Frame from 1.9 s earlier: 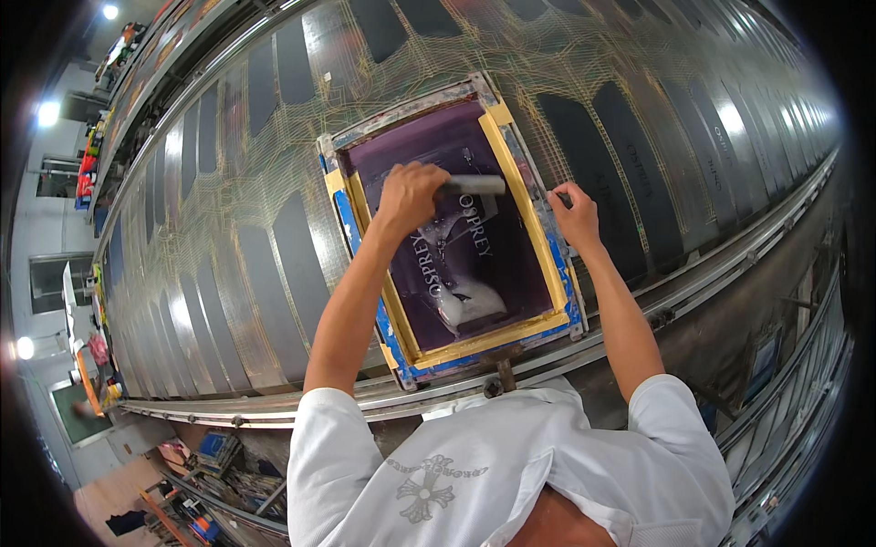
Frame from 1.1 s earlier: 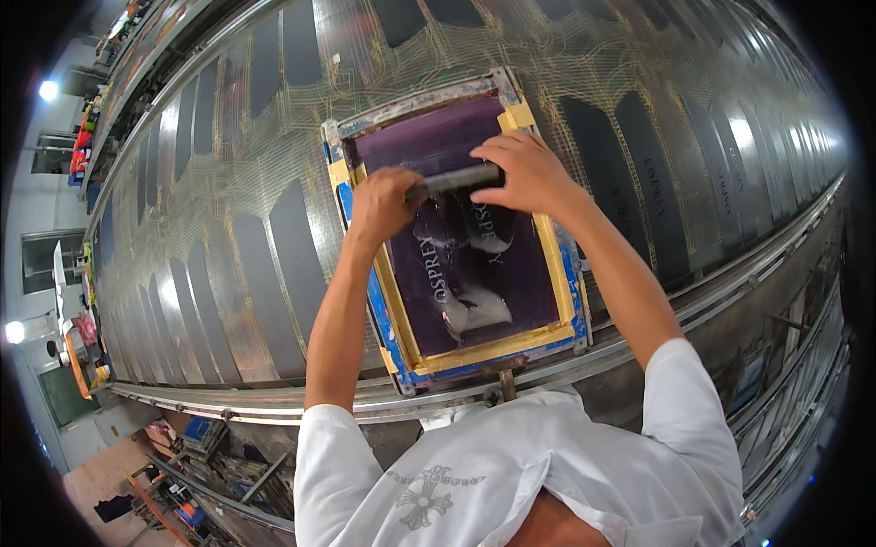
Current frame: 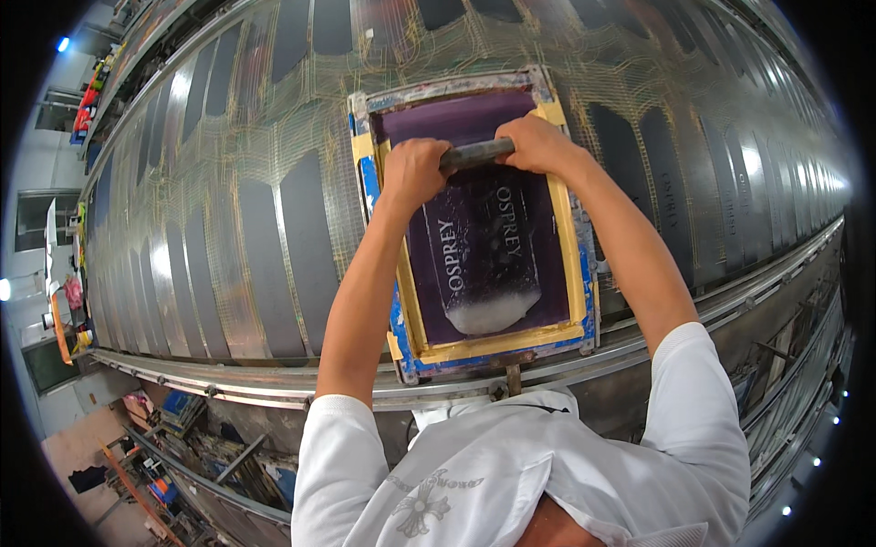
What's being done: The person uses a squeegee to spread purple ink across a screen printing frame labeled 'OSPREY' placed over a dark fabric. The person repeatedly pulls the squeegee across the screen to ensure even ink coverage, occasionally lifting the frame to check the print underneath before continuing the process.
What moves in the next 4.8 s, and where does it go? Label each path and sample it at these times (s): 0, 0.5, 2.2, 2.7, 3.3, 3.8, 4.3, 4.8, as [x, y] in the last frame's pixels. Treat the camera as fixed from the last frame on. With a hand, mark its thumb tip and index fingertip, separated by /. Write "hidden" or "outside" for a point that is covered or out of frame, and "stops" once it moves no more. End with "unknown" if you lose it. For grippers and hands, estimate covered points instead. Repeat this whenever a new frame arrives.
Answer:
purple OSPREY printing screen with taped metal frame: [475, 226] [475, 226] [475, 226] [475, 226] [475, 226] [475, 226] [324, 245] [260, 256]
gray ink-stained squeegee: [475, 155] [506, 312] [302, 236] [305, 222] [305, 218] [308, 220] [333, 338] [274, 337]
left hand: [451, 167]/[446, 155] [468, 329]/[481, 307] [278, 257]/[283, 243] [291, 239]/[286, 225] [286, 235]/[282, 219] [293, 238]/[288, 221] [309, 352]/[310, 335] [257, 349]/[254, 332]
right hand: [502, 159]/[505, 149] [531, 313]/[534, 287] [391, 220]/[404, 211] [331, 227]/[334, 218] [328, 225]/[328, 212] [330, 229]/[332, 220] [405, 218]/[425, 211] [350, 218]/[363, 222]

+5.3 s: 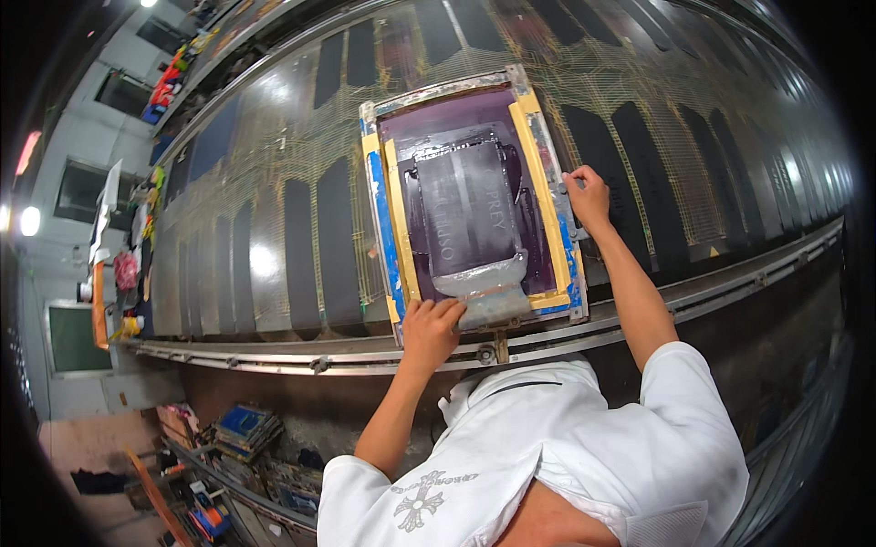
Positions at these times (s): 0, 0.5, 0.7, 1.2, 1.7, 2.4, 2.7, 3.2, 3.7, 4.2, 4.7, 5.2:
purple OSPREY printing screen with taped metal frame: [469, 202] [469, 211] [469, 211] [469, 211] [469, 211] [469, 211] [471, 212] [387, 222] [324, 242] stops
gray ink-stained squeegee: [486, 306] [475, 187] [467, 166] [486, 269] [463, 158] [489, 290] [490, 284] [392, 285] [328, 328] [318, 218] [318, 225] [318, 237]
left hand: [452, 325]/[462, 305] [444, 205]/[449, 191] [446, 182]/[440, 169] [456, 280]/[465, 261] [445, 171]/[440, 159] [457, 301]/[467, 282] [456, 302]/[465, 281] [369, 304]/[371, 285] [310, 340]/[311, 323] [300, 230]/[302, 221] [304, 244]/[306, 234] [301, 248]/[301, 238]
right hand: [563, 176]/[572, 180] [532, 169]/[540, 162] [484, 168]/[490, 154] [519, 267]/[509, 252] [484, 163]/[486, 152] [514, 297]/[509, 272] [572, 174]/[579, 178] [485, 189]/[490, 197] [401, 210]/[414, 213] [333, 207]/[350, 193] [333, 238]/[335, 229] [333, 241]/[333, 231]

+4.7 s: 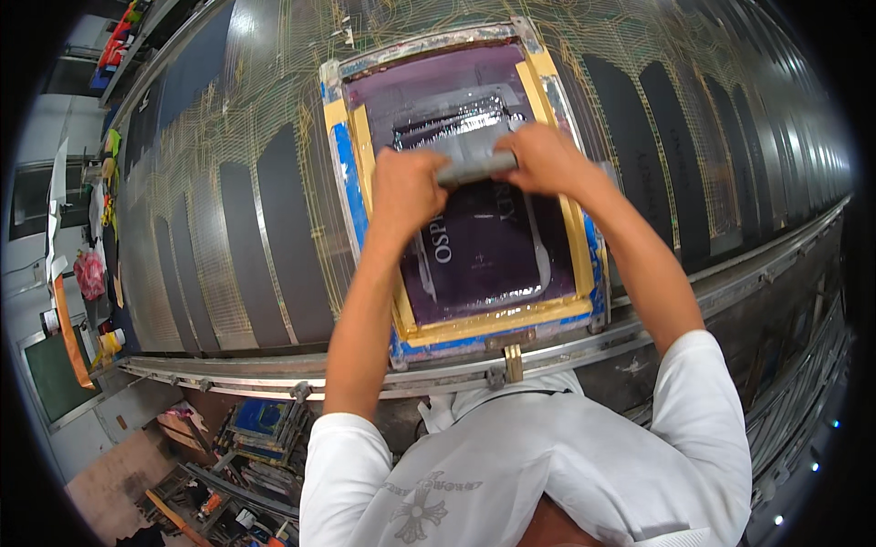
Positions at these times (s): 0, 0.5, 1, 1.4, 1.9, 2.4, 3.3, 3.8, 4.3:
purple OSPREY printing screen with taped metal frame: [463, 191] [463, 191] [463, 191] [463, 191] [449, 192] [270, 235] [266, 241] stops
gray ink-stained squeegee: [475, 156] [480, 174] [467, 134] [503, 286] [479, 297] [294, 336] [256, 184] [292, 318] [264, 171]
left hand: [448, 185]/[454, 170] [444, 193]/[449, 177] [440, 156]/[441, 145] [456, 306]/[471, 283] [426, 311]/[439, 291] [276, 351]/[275, 339] [246, 202]/[243, 187] [269, 323]/[271, 309] [249, 188]/[249, 171]
right hand: [504, 178]/[505, 164] [507, 182]/[508, 167] [494, 149]/[495, 134] [551, 229]/[560, 200] [588, 136]/[589, 149] [370, 183]/[383, 186] [272, 188]/[280, 169] [323, 319]/[310, 299] [283, 171]/[288, 157]

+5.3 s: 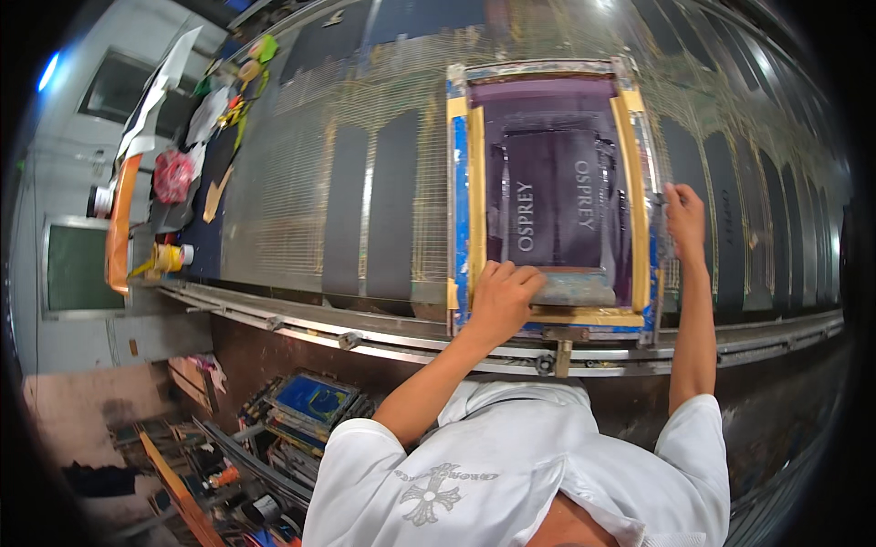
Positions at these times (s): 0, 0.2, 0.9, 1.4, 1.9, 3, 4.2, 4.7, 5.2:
purple OSPREY printing screen with taped metal frame: [554, 198] [489, 184] [385, 205] [384, 200] [384, 200] [384, 200] [402, 200] [410, 198] [380, 211]
gray ink-stained squeegee: [567, 287] [502, 275] [367, 291] [374, 166] [376, 220] [373, 263] [363, 192] [356, 281] [318, 247]
left hand: [523, 297]/[542, 279] [459, 289]/[475, 267] [334, 300]/[346, 287] [353, 173]/[356, 163] [349, 223]/[357, 211] [347, 255]/[356, 245] [345, 202]/[344, 193] [334, 290]/[333, 278] [311, 265]/[304, 254]
right hand: [666, 185]/[664, 196] [613, 178]/[612, 186] [478, 178]/[487, 181] [394, 157]/[411, 138] [405, 231]/[402, 214] [399, 263]/[398, 245] [471, 173]/[486, 175] [483, 193]/[503, 206] [464, 192]/[470, 185]

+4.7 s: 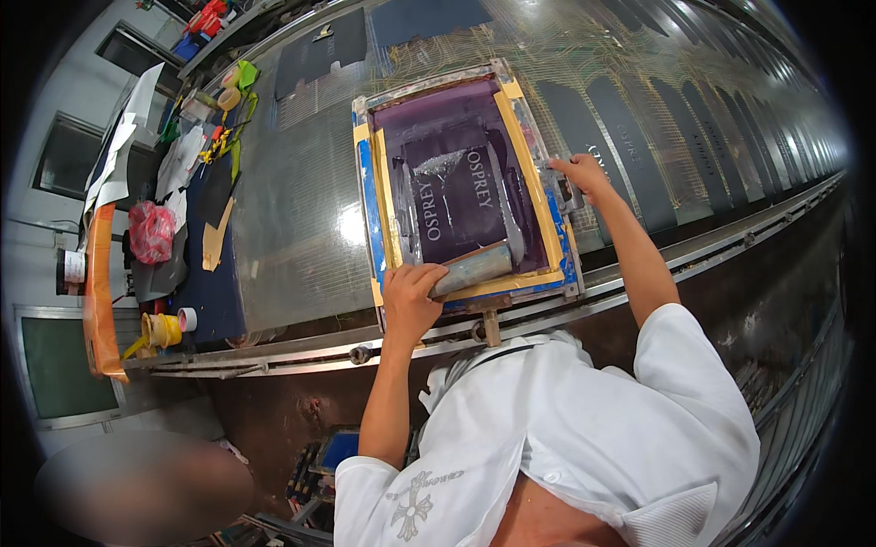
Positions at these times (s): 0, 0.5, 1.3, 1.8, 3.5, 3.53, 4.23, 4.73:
purple OSPREY printing screen with taped metal frame: [463, 191] [458, 199] [248, 404] [261, 424] [138, 293] [136, 287] [136, 183] [156, 106]
gray ink-stained squeegee: [469, 269] [422, 239] [308, 482] [301, 460] [140, 326] [138, 319] [125, 208] [146, 120]
left hand: [440, 291]/[444, 273] [419, 262]/[401, 254] [313, 502]/[311, 480] [301, 471]/[310, 457] [134, 331]/[144, 329] [132, 324]/[142, 322] [121, 210]/[128, 212] [142, 120]/[147, 123]
right hand: [549, 163]/[564, 172] [548, 158]/[545, 154] [216, 423]/[227, 406] [209, 421]/[212, 419] [111, 279]/[118, 275] [109, 273]/[116, 269] [118, 164]/[127, 164] [137, 92]/[144, 93]

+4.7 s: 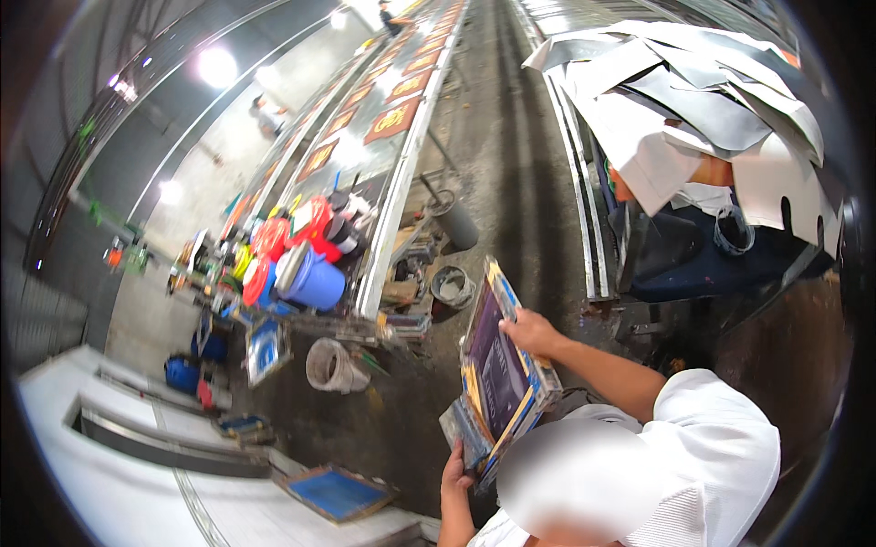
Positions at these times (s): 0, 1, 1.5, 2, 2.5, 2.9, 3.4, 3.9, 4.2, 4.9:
purple OSPREY printing screen with taped metal frame: [500, 369] [487, 99] [532, 43] [544, 25] [553, 17] [559, 19] [569, 21] [565, 22] [563, 19] [558, 12]
gray ink-stained squeegee: [467, 431] [450, 139] [502, 54] [522, 27] [537, 11] [544, 15] [540, 8] [546, 18] [545, 17] [544, 9]
left hand: [456, 438]/[472, 434] [441, 140]/[451, 143] [493, 55]/[499, 60] [515, 24]/[522, 30] [531, 8]/[537, 15] [541, 12]/[546, 17] [536, 8]/[539, 7] [550, 15]/[548, 15] [548, 15]/[547, 15] [540, 11]/[539, 11]
right hand: [499, 323]/[511, 321] [505, 87]/[511, 83] [568, 39]/[574, 45] [580, 23]/[582, 28] [579, 19]/[581, 23] [576, 27]/[579, 29] [574, 20]/[578, 23] stops

